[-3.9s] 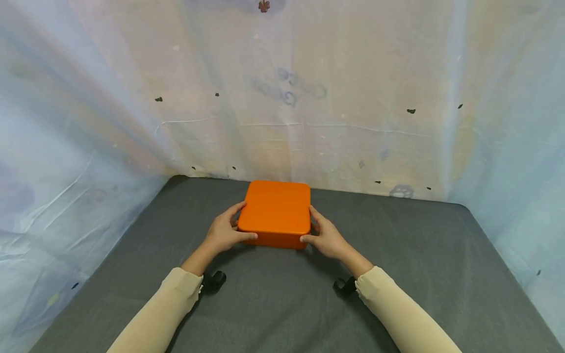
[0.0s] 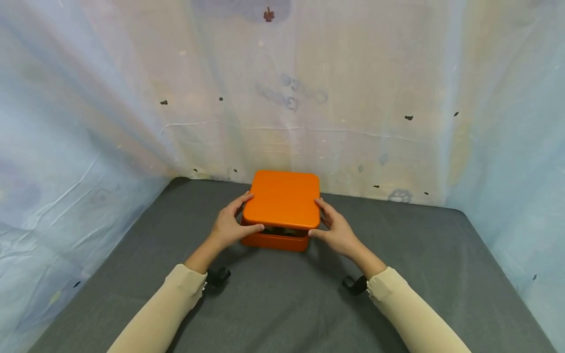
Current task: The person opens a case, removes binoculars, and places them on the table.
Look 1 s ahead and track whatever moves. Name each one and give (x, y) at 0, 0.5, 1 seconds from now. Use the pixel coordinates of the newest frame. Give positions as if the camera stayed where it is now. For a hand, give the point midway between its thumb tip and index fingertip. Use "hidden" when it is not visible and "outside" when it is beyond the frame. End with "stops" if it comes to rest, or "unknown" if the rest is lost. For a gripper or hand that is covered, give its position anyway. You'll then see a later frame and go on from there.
orange square case lid: (282, 198) (290, 198) (300, 198)
left hand: (255, 211) (261, 209) (270, 209)
right hand: (308, 215) (315, 215) (326, 216)

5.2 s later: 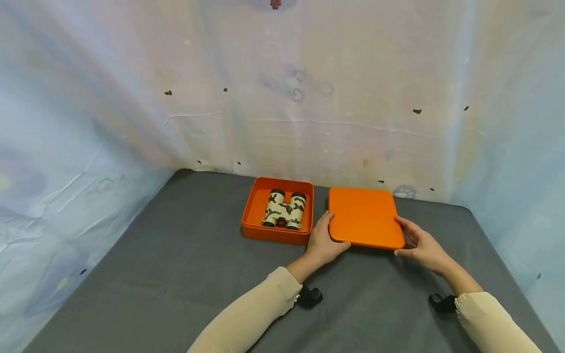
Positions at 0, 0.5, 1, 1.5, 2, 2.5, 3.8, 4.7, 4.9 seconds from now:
left hand: (339, 227) (336, 229) (336, 230) (338, 233) (338, 234) (337, 234) (311, 260) (253, 208) (250, 206)
right hand: (392, 235) (389, 237) (387, 238) (387, 240) (384, 242) (382, 242) (370, 228) (355, 225) (350, 219)

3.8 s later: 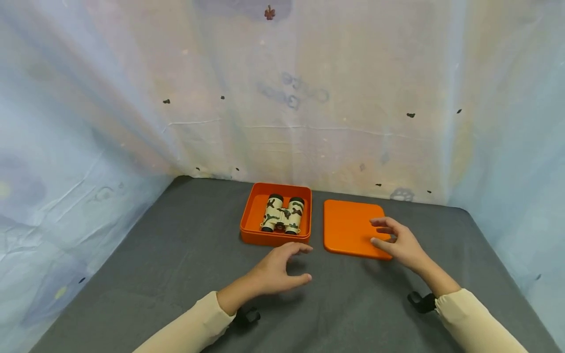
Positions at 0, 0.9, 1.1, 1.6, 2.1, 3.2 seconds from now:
left hand: (309, 264) (250, 213) (248, 211) (246, 211) (243, 210) unknown
right hand: (368, 231) (352, 228) (348, 223) (342, 218) (339, 215) (310, 212)

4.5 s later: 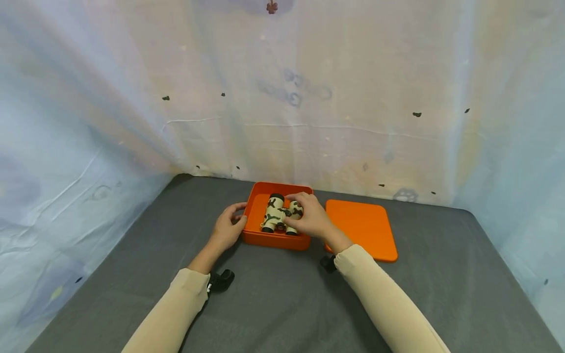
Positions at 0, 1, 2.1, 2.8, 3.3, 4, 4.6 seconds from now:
camouflage binoculars: (283, 215) (283, 214) (284, 214) (281, 212) (281, 210) (288, 205) (302, 208)
right hand: (280, 209) (275, 218) (276, 218) (274, 214) (274, 212) (282, 206) (294, 209)

